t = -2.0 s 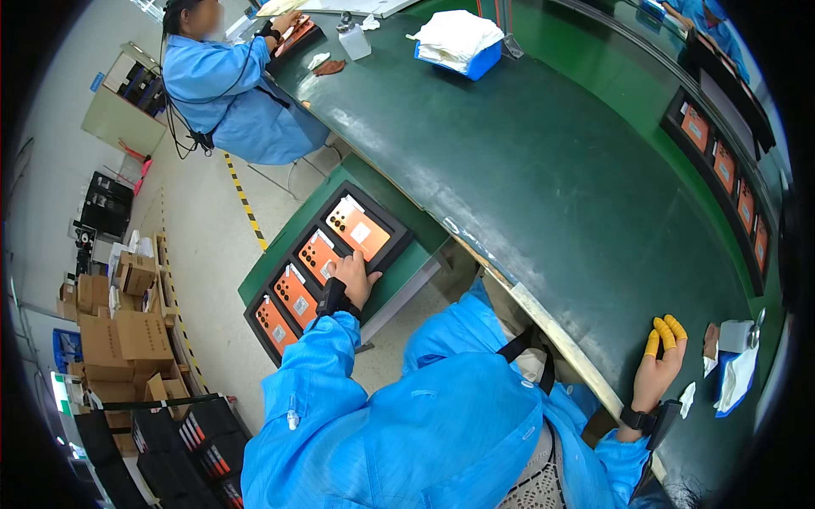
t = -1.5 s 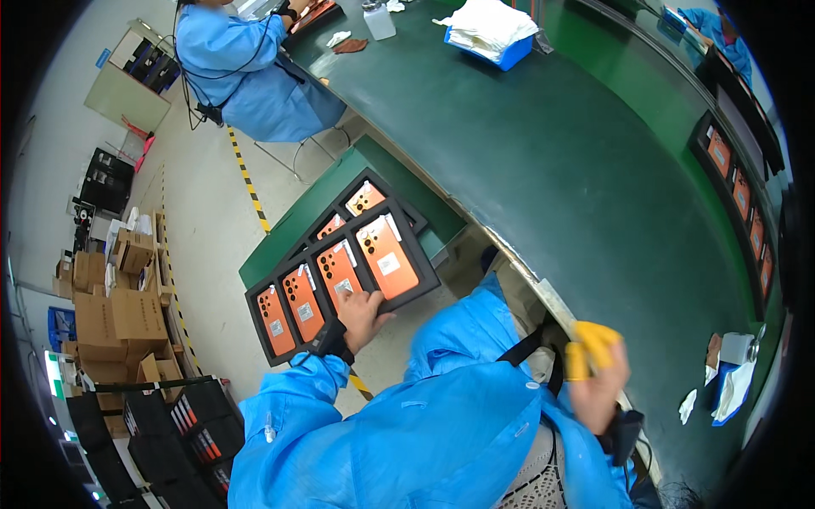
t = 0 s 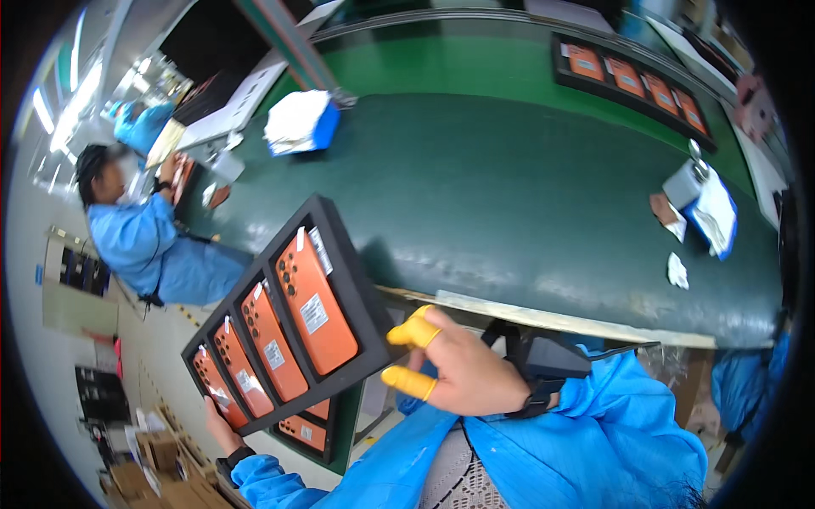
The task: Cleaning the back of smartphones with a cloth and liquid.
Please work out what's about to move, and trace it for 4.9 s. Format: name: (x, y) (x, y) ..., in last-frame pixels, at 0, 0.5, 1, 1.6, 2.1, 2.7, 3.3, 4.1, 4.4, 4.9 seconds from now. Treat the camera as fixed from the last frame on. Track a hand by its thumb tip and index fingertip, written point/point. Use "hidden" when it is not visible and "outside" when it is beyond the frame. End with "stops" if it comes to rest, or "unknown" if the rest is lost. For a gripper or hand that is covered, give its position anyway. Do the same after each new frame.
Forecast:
black foam phone tray: (288, 324) (481, 244) stops
orange smartphone: (218, 387) (357, 223) (383, 214) stops
orange smartphone: (242, 368) (431, 231) (464, 209) stops
orange smartphone: (273, 344) (499, 244) (518, 240) (529, 241) (530, 243) (528, 222) (546, 211) (542, 210) (538, 220) (547, 229)
orange smartphone: (316, 303) (579, 249) (591, 239) (585, 250) (588, 232) (584, 236) (600, 245) (613, 228) (603, 251) (587, 259)
left hand: (206, 397)/(214, 391) (303, 231)/(311, 249) (417, 233)/(410, 212) (508, 247)/(489, 252) (518, 250)/(505, 256) (504, 210)/(518, 212) (501, 195)/(517, 202) (500, 200)/(516, 198) (514, 211)/(513, 179) (547, 240)/(528, 197)
right hand: (390, 379)/(395, 341) (611, 337)/(626, 322) (552, 310)/(562, 271) (589, 296)/(614, 272) (562, 290)/(591, 254) (557, 299)/(590, 256) (626, 247)/(620, 223) (645, 229)/(628, 214) (627, 261)/(617, 228) (610, 253)/(598, 239)

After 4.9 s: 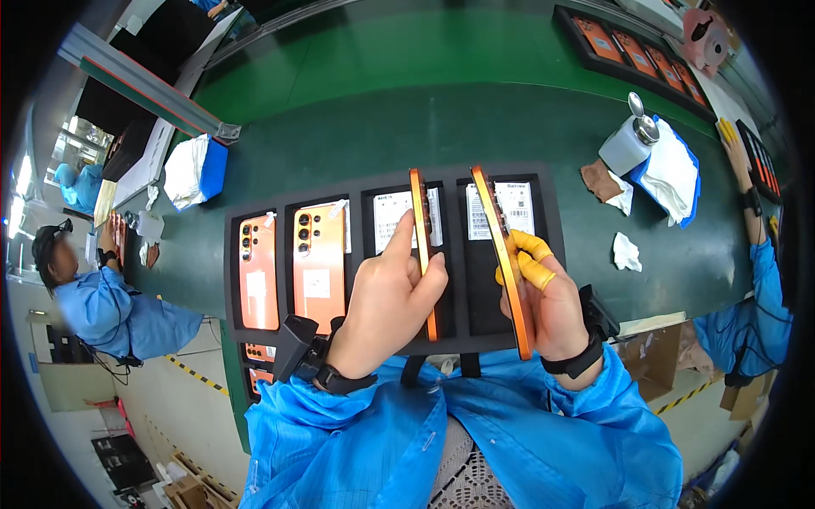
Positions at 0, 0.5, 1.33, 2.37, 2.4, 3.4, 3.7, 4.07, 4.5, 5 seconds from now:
orange smartphone: (257, 272) (257, 272) (257, 272) (272, 273) (272, 273) (228, 291) (236, 287) (250, 280) (246, 290) (241, 269)
orange smartphone: (318, 265) (318, 265) (318, 265) (316, 272) (317, 271) (302, 268) (296, 266) (304, 254) (310, 267) (330, 262)
orange smartphone: (424, 255) (424, 249) (396, 228) (404, 225) stops
orange smartphone: (502, 261) (499, 265) (518, 200) (481, 216) stops
left hand: (435, 261)/(407, 212) (427, 255)/(397, 205) (379, 220)/(381, 191) (256, 263)/(250, 283) (257, 259)/(252, 285) (217, 294)/(236, 272) (226, 298)/(236, 274) (235, 293)/(251, 268) (226, 294)/(240, 271) (265, 290)/(247, 253)
right hand: (527, 251)/(513, 234) (522, 259)/(506, 237) (542, 205)/(543, 171) (349, 328)/(367, 298) (346, 330)/(366, 297) (301, 315)/(328, 254) (320, 283)/(325, 237) (348, 251)/(334, 241) (345, 268)/(324, 246) (361, 267)/(335, 258)

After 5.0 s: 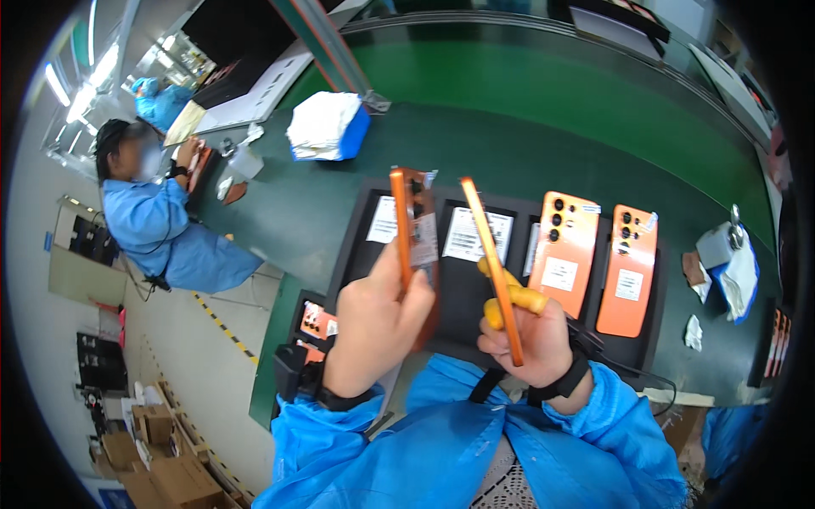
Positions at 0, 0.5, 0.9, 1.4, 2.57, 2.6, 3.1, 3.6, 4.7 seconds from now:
orange smartphone: (414, 248) (380, 229) (354, 241) (378, 229) (396, 220) stops
orange smartphone: (493, 270) (495, 266) (495, 244) (487, 240) (473, 239) stops
clear plastic protective films: hidden hidden hidden hidden hidden hidden hidden (448, 207) (515, 245)
left hand: (421, 276)/(410, 232) (377, 272)/(366, 255) (338, 246)/(351, 221) (354, 225)/(373, 208) (401, 290)/(363, 234) (403, 289)/(364, 234) (403, 288)/(346, 239) (444, 306)/(417, 245) (498, 324)/(465, 248)
right hand: (513, 283)/(482, 267) (515, 297)/(507, 252) (510, 295)/(529, 240) (501, 257)/(507, 225) (437, 171)/(439, 162) (441, 168)/(440, 164) (388, 344)/(371, 325) (514, 181)/(519, 175) (589, 206)/(599, 201)

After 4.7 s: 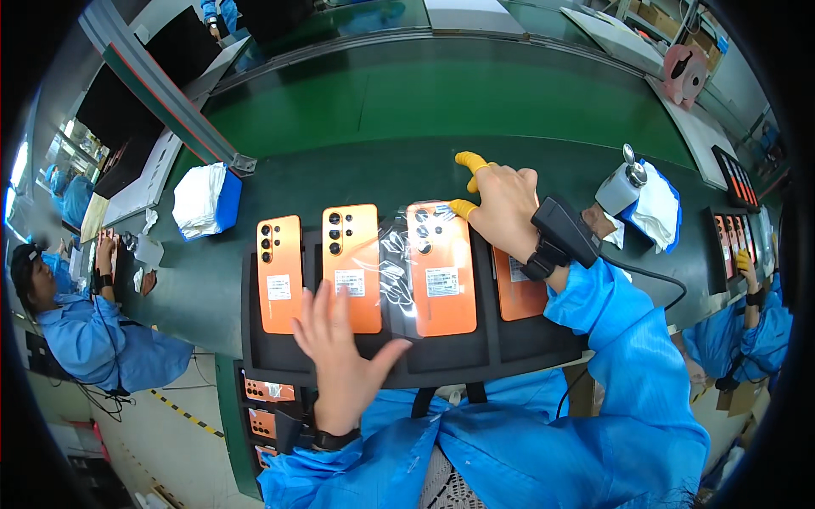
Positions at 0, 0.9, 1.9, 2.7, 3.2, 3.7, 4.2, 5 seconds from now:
orange smartphone: (352, 268) (365, 285) (369, 290) (369, 290) (369, 290) (372, 284) (352, 265) (343, 261)
clear plastic protective films: (399, 265) (468, 323) (511, 262) (465, 435) (400, 337) (393, 321) (441, 362) (680, 360)
left hand: (402, 344)/(341, 286) (420, 329)/(365, 281) (453, 343)/(404, 284) (522, 314)/(493, 258) (439, 371)/(435, 346) (395, 337)/(343, 280) (376, 298)/(331, 261) (356, 307)/(346, 294)
right hand: (463, 203)/(472, 194) (517, 371)/(488, 335) (524, 227)/(509, 208) (557, 427)/(546, 415) (464, 409)/(428, 394) (435, 294)/(412, 262) (551, 301)/(580, 211) (695, 377)/(704, 361)

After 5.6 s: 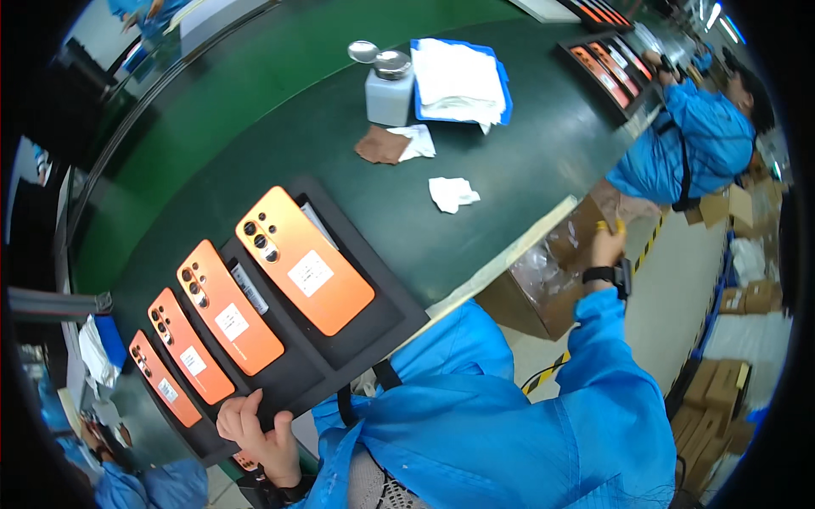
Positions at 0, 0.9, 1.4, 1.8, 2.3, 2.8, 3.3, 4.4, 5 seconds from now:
small crumpled white cloth: (452, 193) (413, 201) (465, 171) stops
white cleaning cloth: hidden hidden hidden (445, 68) (370, 157) (290, 363) (288, 361) (291, 364) (276, 367)
left hand: (284, 405)/(254, 398) (307, 425)/(273, 419) (298, 418)/(276, 411) (307, 418)/(275, 412) (308, 437)/(265, 409) (275, 367)/(258, 332) (295, 388)/(274, 366) (277, 372)/(297, 354) (246, 371)/(271, 344)
right hand: (599, 220)/(615, 214) (430, 203)/(411, 185) (491, 154)/(487, 140) (440, 102)/(434, 87) (391, 105)/(379, 104) (308, 346)/(284, 267) (318, 365)/(284, 339) (272, 346)/(268, 336) (311, 392)/(280, 376)

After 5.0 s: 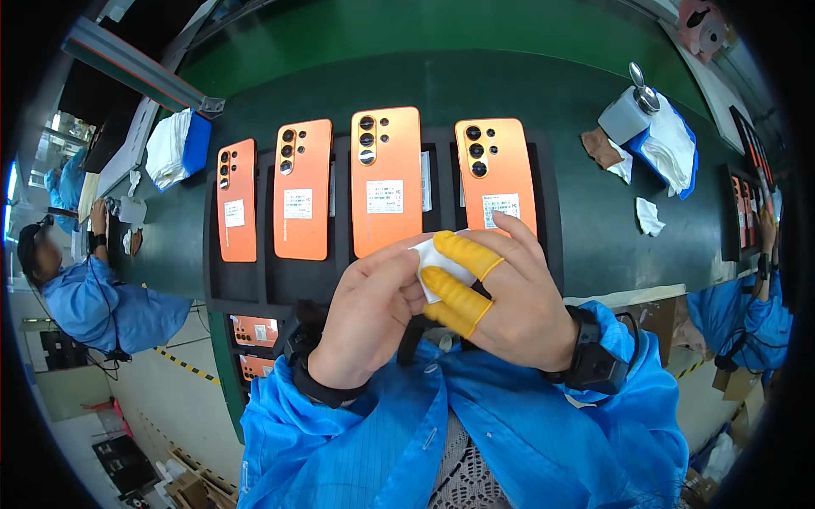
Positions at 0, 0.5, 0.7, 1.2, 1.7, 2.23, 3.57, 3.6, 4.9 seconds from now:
white cleaning cloth: (439, 263) (504, 232) (647, 112) (650, 103) (488, 149) (491, 124) (647, 98) (650, 101) (465, 163)
left hand: (404, 248)/(444, 240) (456, 294)/(452, 245) (453, 341)/(442, 287) (461, 346)/(463, 297) (504, 305)/(509, 255) (495, 302)/(506, 254) (482, 294)/(495, 253) (484, 293)/(498, 251) (490, 293)/(502, 254)
right hand: (455, 309)/(440, 275) (532, 257)/(520, 231) (658, 141)/(655, 118) (671, 122)/(661, 109) (514, 166)/(507, 153) (509, 148)/(499, 134) (669, 122)/(660, 112) (671, 123)/(662, 112) (508, 187)/(510, 192)

